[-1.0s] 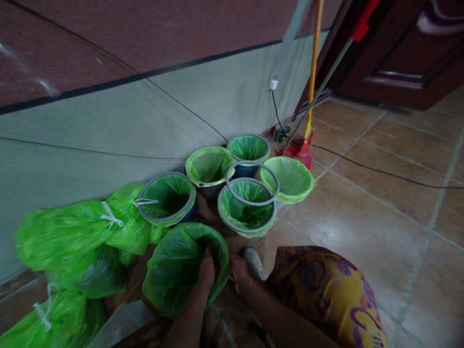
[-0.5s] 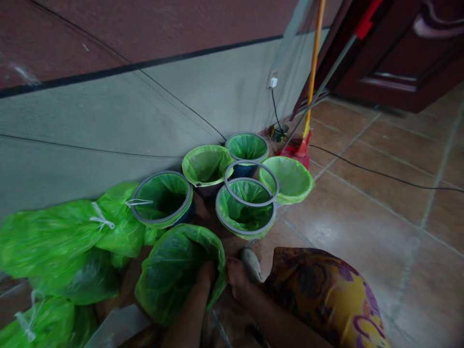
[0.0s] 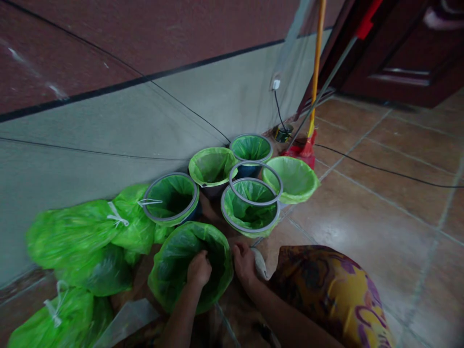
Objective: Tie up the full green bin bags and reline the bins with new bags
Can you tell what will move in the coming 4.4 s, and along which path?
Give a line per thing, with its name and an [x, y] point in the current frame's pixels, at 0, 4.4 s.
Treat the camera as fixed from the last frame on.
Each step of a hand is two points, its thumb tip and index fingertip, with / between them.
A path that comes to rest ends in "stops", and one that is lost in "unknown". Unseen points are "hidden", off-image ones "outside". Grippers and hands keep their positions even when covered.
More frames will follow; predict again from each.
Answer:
bin lined with green bag: [190, 266] [181, 272]
left hand: [206, 262]/[208, 256] [197, 253]/[197, 254]
right hand: [232, 248]/[231, 244] [211, 233]/[213, 226]

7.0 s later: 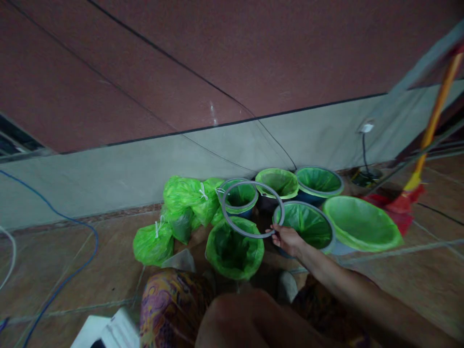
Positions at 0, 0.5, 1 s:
grey plastic bin rim ring: [252, 209] [244, 227] [236, 245]

